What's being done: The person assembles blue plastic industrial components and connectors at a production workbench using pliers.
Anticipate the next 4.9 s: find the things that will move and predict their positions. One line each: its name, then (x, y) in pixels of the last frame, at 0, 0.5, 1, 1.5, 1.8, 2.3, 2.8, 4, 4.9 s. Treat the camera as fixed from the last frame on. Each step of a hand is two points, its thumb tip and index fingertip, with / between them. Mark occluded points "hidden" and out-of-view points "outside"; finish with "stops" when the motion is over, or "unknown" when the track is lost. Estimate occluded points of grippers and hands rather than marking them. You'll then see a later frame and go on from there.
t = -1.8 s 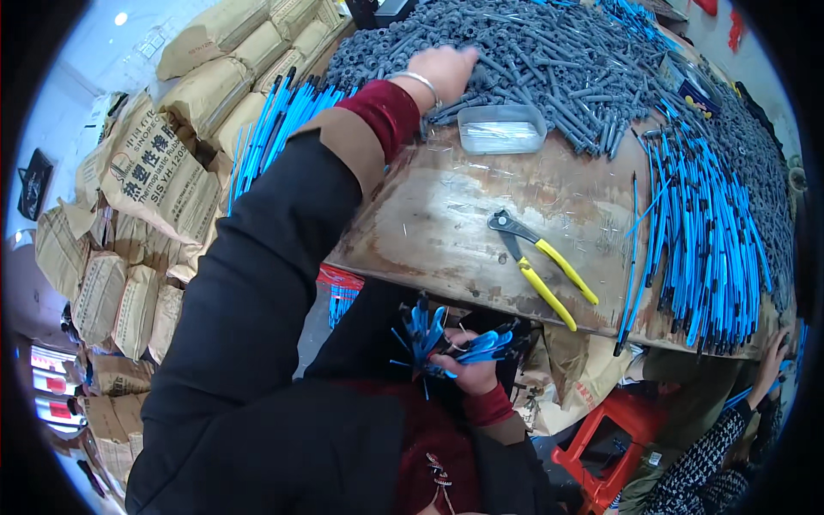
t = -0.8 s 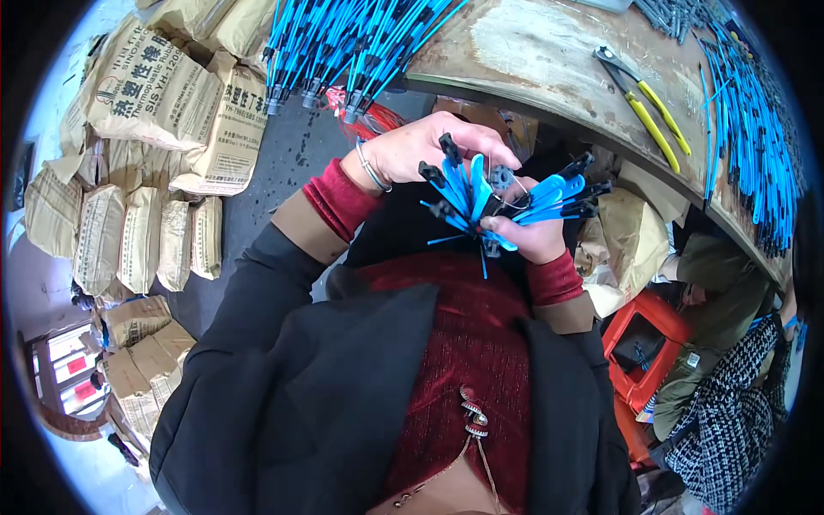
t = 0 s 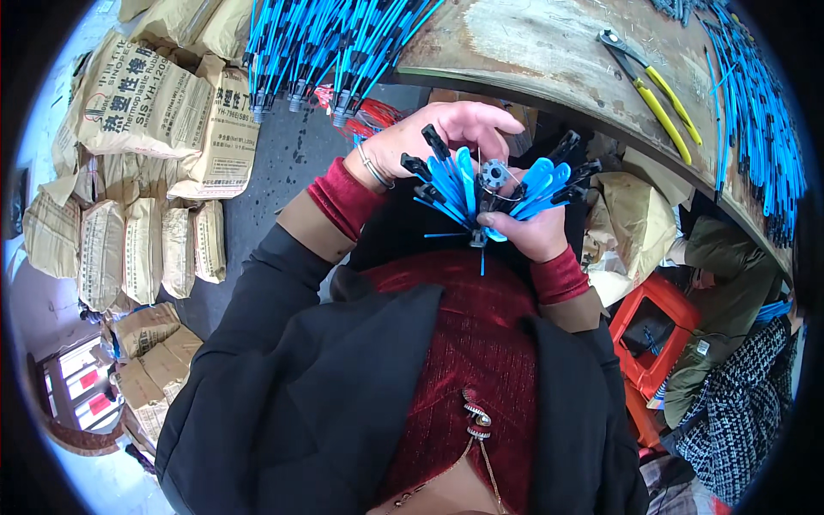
bundle of blue plastic ribs with black tips: (496, 196) (496, 195) (498, 200) (502, 185) (505, 172) (526, 205) (527, 205) (522, 223) (503, 184)
gray plastic tube connector: (494, 175) (501, 180) (500, 184) (507, 168) (506, 163) (523, 191) (528, 185) (518, 209) (498, 174)
left hand: (481, 177)/(517, 137) (485, 177)/(519, 154) (486, 178)/(519, 163) (469, 186)/(505, 169) (497, 193)/(514, 159) (514, 210)/(535, 175) (520, 195)/(530, 160) (512, 192)/(553, 149) (501, 206)/(483, 163)
right hand: (480, 224)/(498, 190) (481, 218)/(498, 181) (483, 212)/(498, 180) (485, 208)/(506, 172) (488, 195)/(501, 174) (567, 209)/(552, 189) (526, 216)/(537, 198) (507, 229)/(488, 166) (518, 200)/(547, 161)

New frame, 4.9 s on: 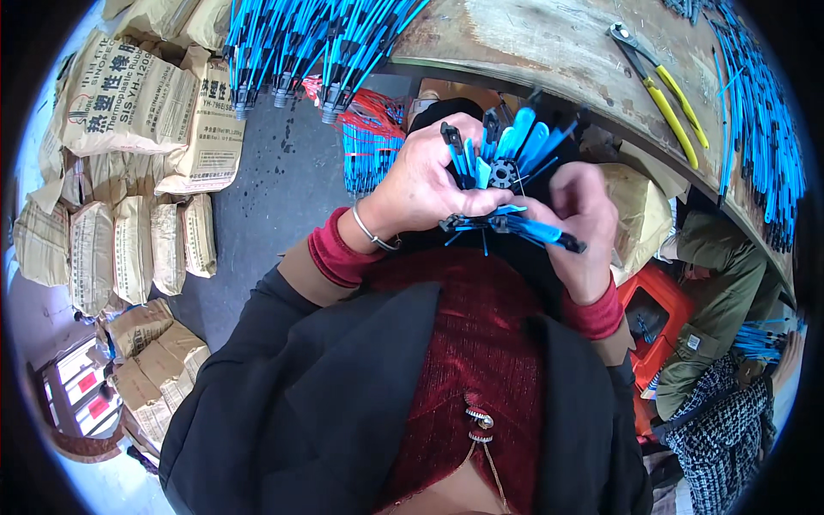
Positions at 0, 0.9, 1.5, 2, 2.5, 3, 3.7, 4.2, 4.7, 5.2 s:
bundle of blue plastic ribs with black tips: (506, 184) (514, 201) (522, 179) (529, 183) (531, 180) (542, 198) (526, 183) (527, 186) (530, 193) (532, 193)
gray plastic tube connector: (502, 174) (511, 193) (517, 170) (521, 178) hidden hidden hidden hidden hidden hidden
yellow-handled pliers: (655, 84) (655, 84) (655, 84) (655, 84) (655, 84) (655, 84) (655, 84) (701, 193) (604, 215) (577, 241)
left hand: (505, 208)/(485, 162) (517, 217)/(518, 185) (536, 199)/(533, 161) (530, 198)/(529, 171) (530, 192)/(526, 166) (534, 215)/(534, 189) (528, 210)/(531, 186) (526, 216)/(543, 182) (530, 231)/(549, 179) (529, 237)/(542, 187)
right hand: (521, 200)/(553, 160) (514, 214)/(511, 189) (522, 196)/(529, 164) (540, 200)/(537, 168) (547, 193)/(543, 171) (547, 204)/(549, 199) (656, 110)/(664, 108) (690, 192)/(676, 129) (606, 233)/(606, 191) (592, 262)/(587, 201)

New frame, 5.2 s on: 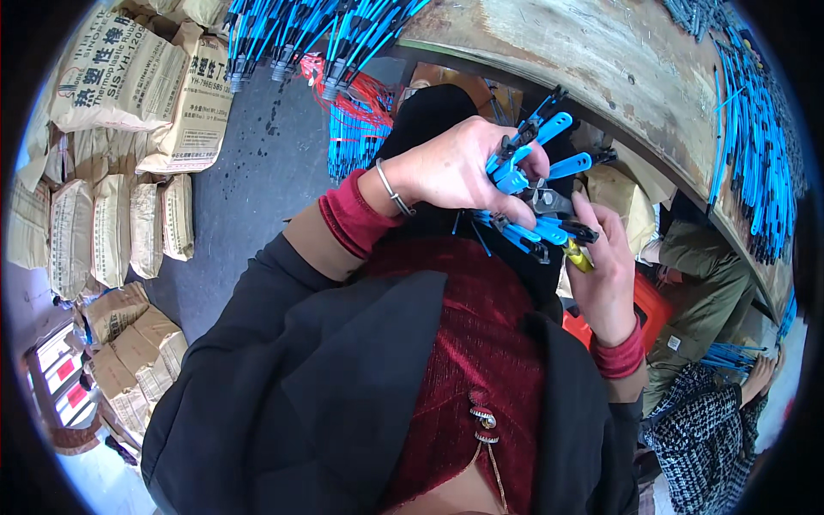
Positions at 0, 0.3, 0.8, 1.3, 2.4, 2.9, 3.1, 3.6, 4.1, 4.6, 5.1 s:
bundle of blue plastic ribs with black tips: (528, 184) (522, 196) (517, 181) (512, 164) (516, 176) (511, 175) (509, 182) (504, 192) (525, 140) outside hidden
yellow-handled pliers: (569, 234) (559, 256) (555, 246) (566, 226) (559, 230) (565, 227) (567, 226) (563, 243) (654, 218) (687, 139) (703, 134)
left hand: (522, 227)/(538, 179) (518, 236)/(537, 197) (505, 221)/(526, 185) (509, 206)/(524, 171) (510, 218)/(520, 181) (511, 219)/(517, 181) (507, 222)/(519, 188) (500, 230)/(518, 200) (535, 169)/(535, 127) unknown
right hand: (581, 256)/(582, 196) (563, 306)/(542, 249) (558, 287)/(556, 240) (572, 262)/(579, 222) (572, 251)/(567, 214) (579, 250)/(578, 231) (593, 247)/(590, 232) (573, 261)/(578, 268) (636, 234)/(634, 218) (675, 170)/(676, 156) (681, 158)/(692, 143)

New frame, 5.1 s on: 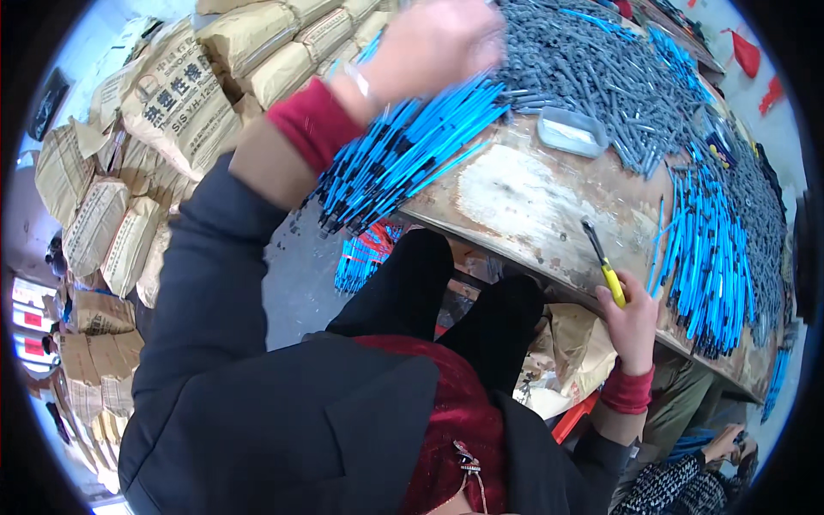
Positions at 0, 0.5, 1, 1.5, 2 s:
yellow-handled pliers: (608, 270) (608, 229) (616, 231) stops
left hand: (487, 64)/(477, 46) (419, 144)/(437, 118) (554, 144)/(585, 121) (614, 167)/(619, 169) (627, 192)/(631, 198)
right hand: (604, 291)/(617, 276) (594, 243)/(614, 230) (730, 265)/(731, 264) (731, 265)/(735, 265) (770, 256)/(774, 258)

